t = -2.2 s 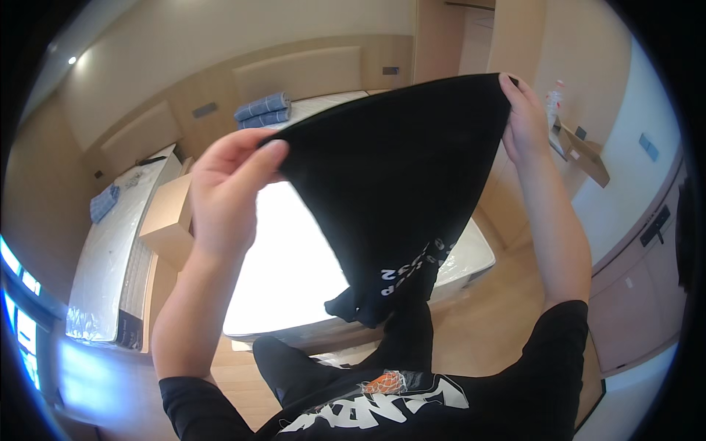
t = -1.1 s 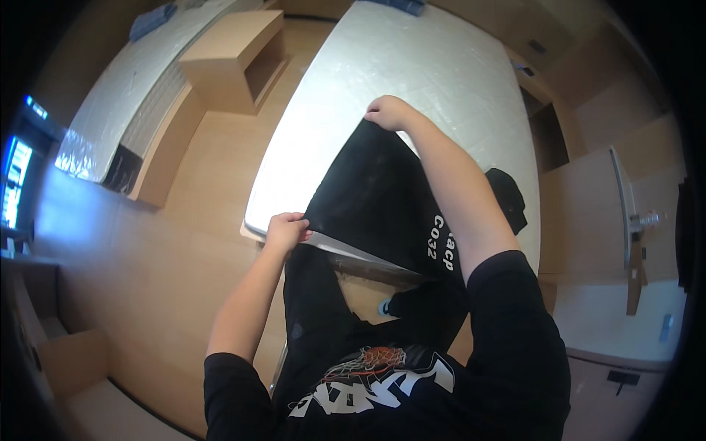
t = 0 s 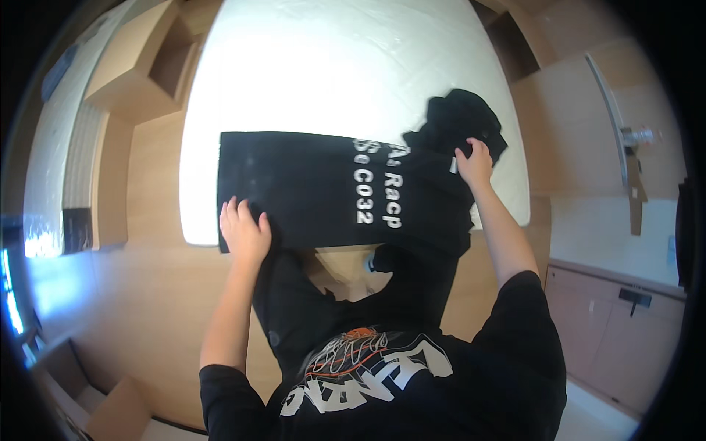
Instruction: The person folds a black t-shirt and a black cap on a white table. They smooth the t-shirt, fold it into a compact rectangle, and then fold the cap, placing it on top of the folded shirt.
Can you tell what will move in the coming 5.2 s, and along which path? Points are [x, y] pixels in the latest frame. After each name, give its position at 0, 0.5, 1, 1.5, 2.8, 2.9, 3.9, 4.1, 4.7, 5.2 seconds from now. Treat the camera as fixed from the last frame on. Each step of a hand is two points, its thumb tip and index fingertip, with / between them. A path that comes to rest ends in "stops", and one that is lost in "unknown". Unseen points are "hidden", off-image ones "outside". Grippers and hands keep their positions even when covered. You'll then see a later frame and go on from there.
black t-shirt with white lettering: [347, 193] [353, 210] [353, 210] [352, 205] [347, 202] stops
crumpled black cap: [460, 125] [461, 113] [461, 104] [463, 111] stops
left hand: [260, 217]/[242, 200] [297, 211]/[276, 187] unknown

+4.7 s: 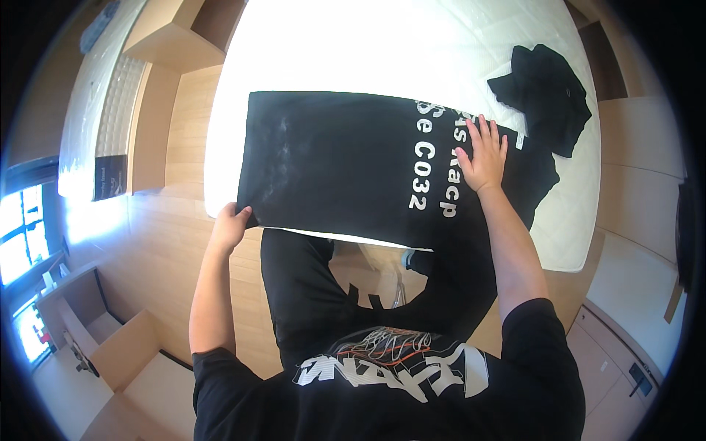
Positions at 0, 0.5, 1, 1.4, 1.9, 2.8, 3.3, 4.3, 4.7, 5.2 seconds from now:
left hand: [247, 209]/[244, 208] [273, 183]/[253, 163] [319, 146]/[284, 120] [338, 152]/[307, 121] [332, 120]/[291, 92] [312, 126]/[281, 95] [316, 124]/[285, 95] unknown

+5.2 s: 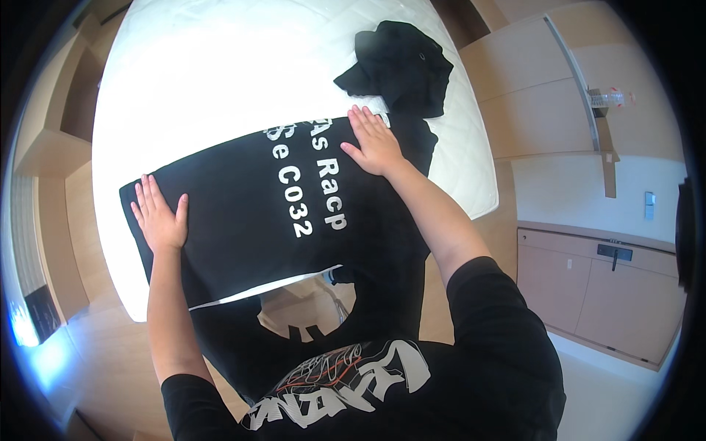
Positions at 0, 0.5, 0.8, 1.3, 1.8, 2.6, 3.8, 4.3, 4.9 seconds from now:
black t-shirt with white lettering: [285, 202] [285, 202] [284, 196] [292, 192] [302, 196] [283, 194] stops
right hand: [344, 145]/[353, 110] [395, 220]/[407, 190] [409, 257]/[429, 230] [411, 226]/[410, 232] [426, 244]/[420, 236] [405, 172]/[406, 173] [350, 137]/[359, 130] [348, 133]/[356, 124] [354, 134]/[363, 122]

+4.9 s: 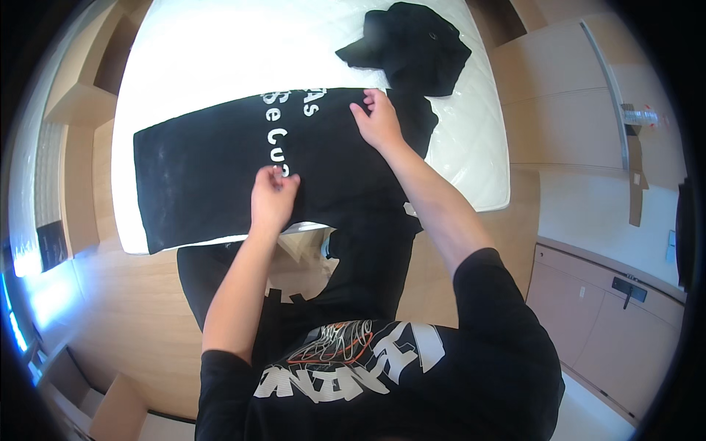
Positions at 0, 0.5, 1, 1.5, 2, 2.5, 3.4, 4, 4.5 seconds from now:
black t-shirt with white lettering: [281, 158] [285, 160] [289, 162] [289, 171] [280, 160] [281, 159] [280, 159] [282, 158] [277, 163]
left hand: [295, 179]/[280, 173] [296, 213]/[287, 204] [350, 223]/[341, 230] [334, 259]/[338, 245] [304, 170]/[291, 172] [313, 207]/[300, 200] [311, 222]/[294, 204] [301, 167]/[282, 161] [335, 242]/[338, 235]
right hand: [354, 106]/[366, 96] [391, 161]/[401, 149] [398, 224]/[406, 219] [422, 246]/[412, 234] [364, 123]/[373, 111] [359, 121]/[369, 116] [353, 107]/[362, 98] [361, 133]/[371, 118] [401, 164]/[401, 162]

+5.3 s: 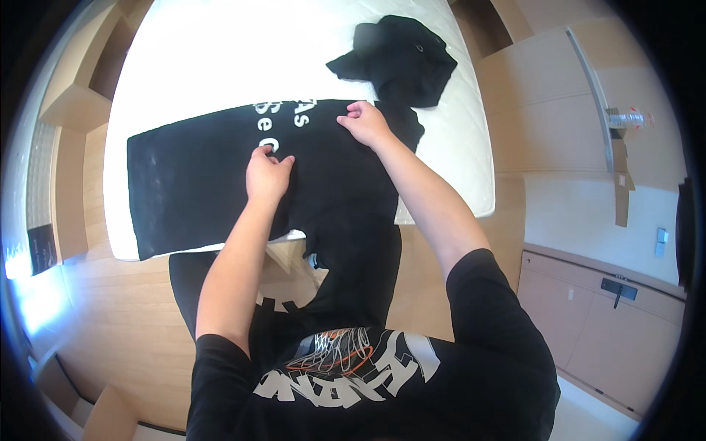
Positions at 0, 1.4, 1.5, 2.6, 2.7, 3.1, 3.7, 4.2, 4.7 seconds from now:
left hand: [291, 159]/[270, 153] [274, 190]/[256, 190] [267, 180]/[249, 180] [294, 232]/[283, 224] [294, 230]/[283, 224] [302, 212]/[292, 190] [307, 201]/[274, 167] [312, 262]/[296, 247] [312, 249]/[307, 237]
right hand: [341, 119]/[349, 113] [349, 143]/[361, 138] [346, 140]/[358, 135] [361, 157]/[369, 148] [358, 156]/[367, 146] [334, 174]/[340, 144] [276, 149]/[275, 115] [388, 224]/[401, 218] [397, 214]/[395, 214]

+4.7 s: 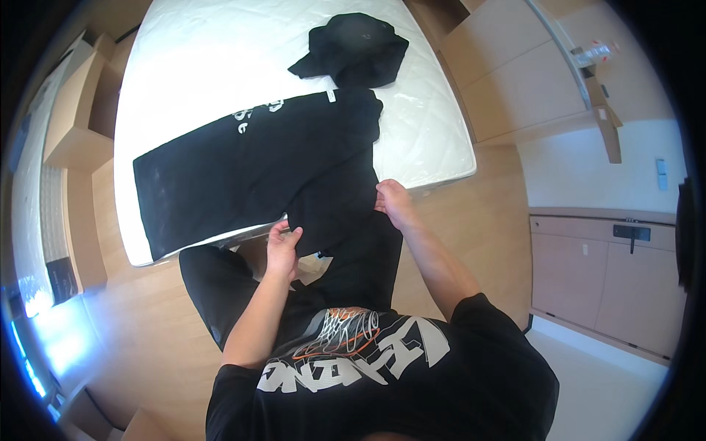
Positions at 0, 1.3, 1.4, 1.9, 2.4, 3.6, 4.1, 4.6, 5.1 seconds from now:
black t-shirt with white lettering: [263, 169] [245, 167] [246, 167] [249, 170] [249, 172] [252, 168] [255, 172] [249, 168] [245, 167]
left hand: [301, 228]/[296, 219] [255, 185]/[251, 190] [251, 183]/[249, 188] [295, 223]/[287, 220] [288, 219]/[285, 220] [255, 177]/[245, 165] [273, 194]/[260, 163] [239, 182]/[230, 174] [239, 179]/[232, 179]
right hand: [377, 186]/[376, 186] [278, 117]/[282, 113] [277, 116]/[281, 113] [274, 119]/[279, 115] [271, 127]/[274, 111] [336, 147]/[342, 139] [355, 151]/[368, 163] [279, 124]/[286, 120] [275, 119]/[279, 116]

